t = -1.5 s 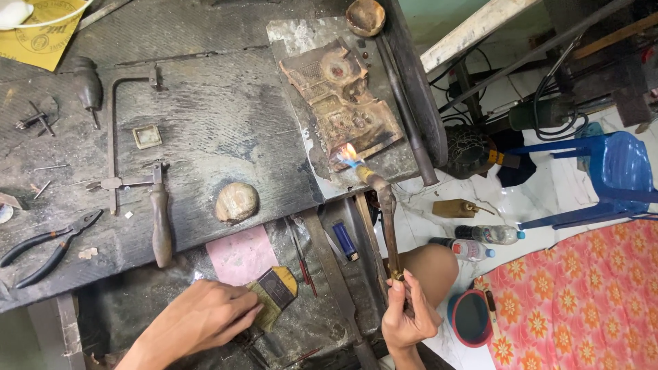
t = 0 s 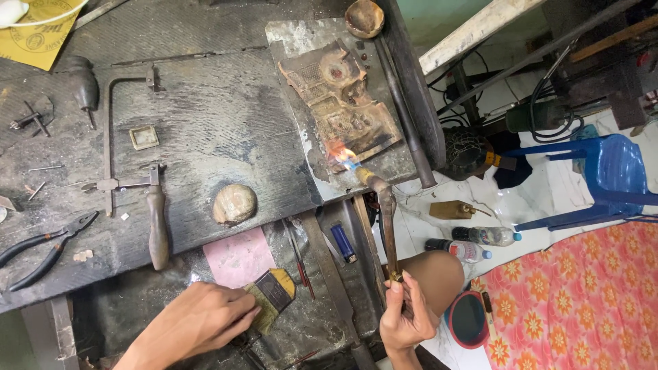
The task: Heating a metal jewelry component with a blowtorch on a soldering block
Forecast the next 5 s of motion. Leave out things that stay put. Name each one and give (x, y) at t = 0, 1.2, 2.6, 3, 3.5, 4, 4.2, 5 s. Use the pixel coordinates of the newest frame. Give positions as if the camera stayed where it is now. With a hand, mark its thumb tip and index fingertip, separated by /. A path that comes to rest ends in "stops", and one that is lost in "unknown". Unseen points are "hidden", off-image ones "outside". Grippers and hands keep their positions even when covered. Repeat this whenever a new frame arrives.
brass blowtorch with bent nozzle: (389, 225) (390, 225) (387, 225) (388, 226) (406, 216) (410, 211) (402, 209) (401, 213)
right hand: (399, 285)/(405, 277) (402, 283)/(407, 276) (399, 284)/(405, 275) (401, 282)/(405, 274) (415, 274)/(413, 264) (415, 265)/(413, 257) (409, 262)/(407, 255) (406, 262)/(403, 253)

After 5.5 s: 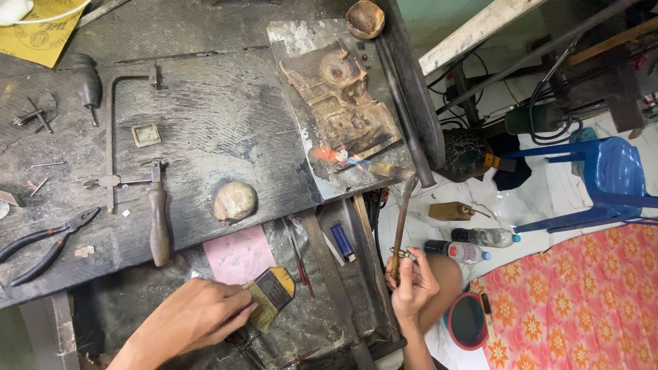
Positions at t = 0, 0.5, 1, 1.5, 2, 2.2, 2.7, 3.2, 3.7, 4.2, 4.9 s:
brass blowtorch with bent nozzle: (403, 211) (426, 172) (427, 155) (430, 156) (431, 157) (430, 162) (429, 172) (405, 219) (375, 224) (374, 223) (389, 214)
right hand: (407, 260)/(404, 253) (454, 222)/(447, 214) (469, 190)/(465, 179) (471, 194)/(468, 182) (470, 195)/(466, 186) (469, 201)/(465, 189) (461, 217)/(456, 210) (426, 269)/(428, 260) (404, 273)/(408, 265) (403, 271)/(407, 264) (415, 263)/(420, 257)

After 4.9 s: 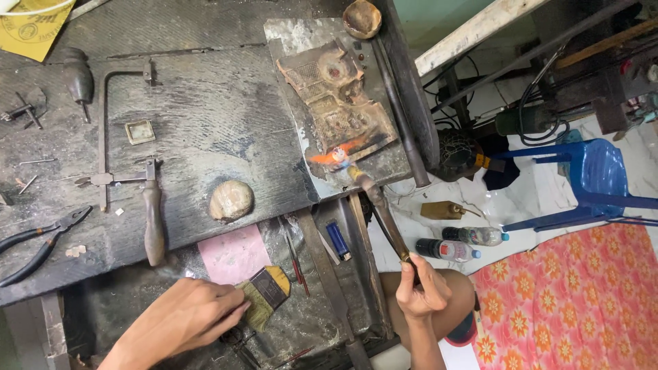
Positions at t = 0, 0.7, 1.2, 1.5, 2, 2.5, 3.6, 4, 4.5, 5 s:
brass blowtorch with bent nozzle: (385, 214) (405, 207) (389, 218) (380, 217) (379, 214) (390, 211) (392, 210) (396, 209) stops
right hand: (409, 262)/(415, 257) (424, 255)/(422, 247) (409, 267)/(413, 260) (404, 268)/(409, 262) (403, 266)/(409, 259) (411, 261)/(414, 254) (411, 261)/(415, 252) (416, 262)/(418, 255) stops

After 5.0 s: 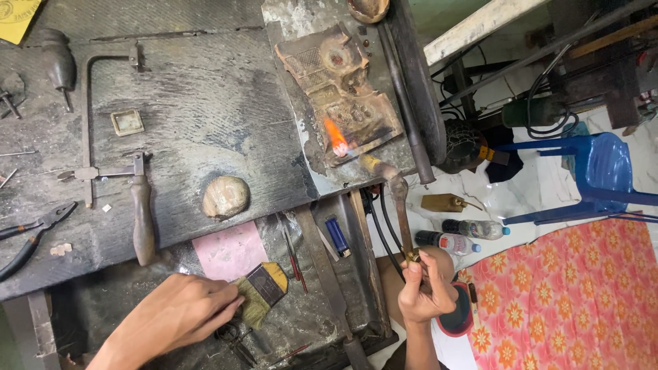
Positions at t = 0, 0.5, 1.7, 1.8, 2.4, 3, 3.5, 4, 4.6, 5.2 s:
brass blowtorch with bent nozzle: (401, 208) (402, 207) (397, 204) (397, 203) (402, 205) (412, 187) (415, 179) (412, 191) (409, 202) (409, 203)
right hand: (418, 263)/(423, 254) (419, 263)/(423, 254) (417, 259)/(420, 251) (417, 259)/(420, 250) (420, 261)/(423, 253) (432, 243)/(430, 232) (438, 230)/(435, 221) (435, 246)/(434, 234) (430, 256)/(430, 247) (430, 260)/(432, 250)

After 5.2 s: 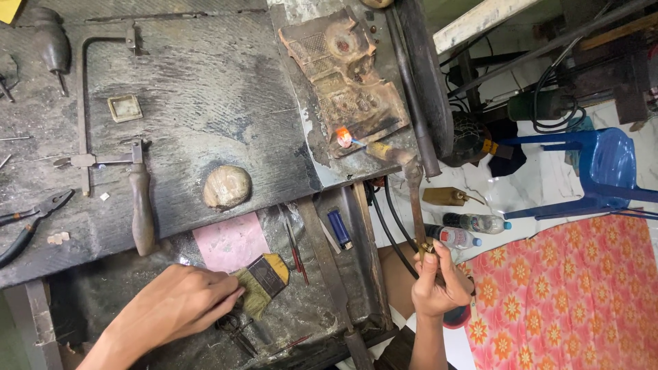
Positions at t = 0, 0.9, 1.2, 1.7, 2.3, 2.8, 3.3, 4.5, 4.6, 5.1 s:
brass blowtorch with bent nozzle: (414, 196) (413, 199) (412, 198) (412, 195) (410, 198) (407, 199) (405, 202) (404, 199) (407, 201) (399, 201)
right hand: (435, 254)/(436, 244) (433, 255)/(433, 245) (431, 252)/(433, 244) (433, 252)/(434, 243) (429, 255)/(430, 246) (427, 256)/(431, 249) (423, 260)/(427, 252) (423, 259)/(426, 249) (423, 259)/(427, 250) (418, 258)/(422, 250)

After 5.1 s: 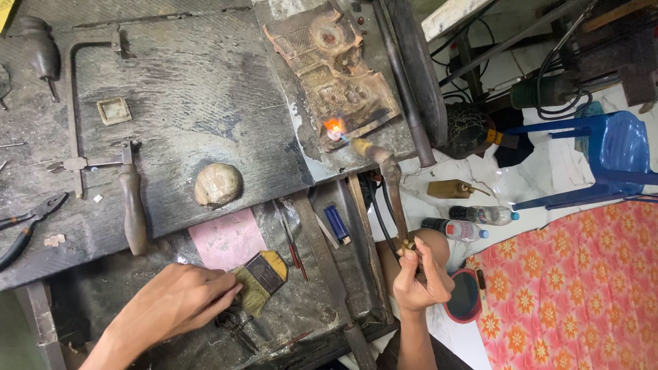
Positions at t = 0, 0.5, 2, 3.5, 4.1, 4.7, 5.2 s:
brass blowtorch with bent nozzle: (394, 193) (401, 195) (410, 183) (395, 192) (397, 186) stops
right hand: (414, 250)/(418, 242) (419, 254)/(423, 247) (422, 239)/(421, 230) (411, 248)/(413, 238) stops

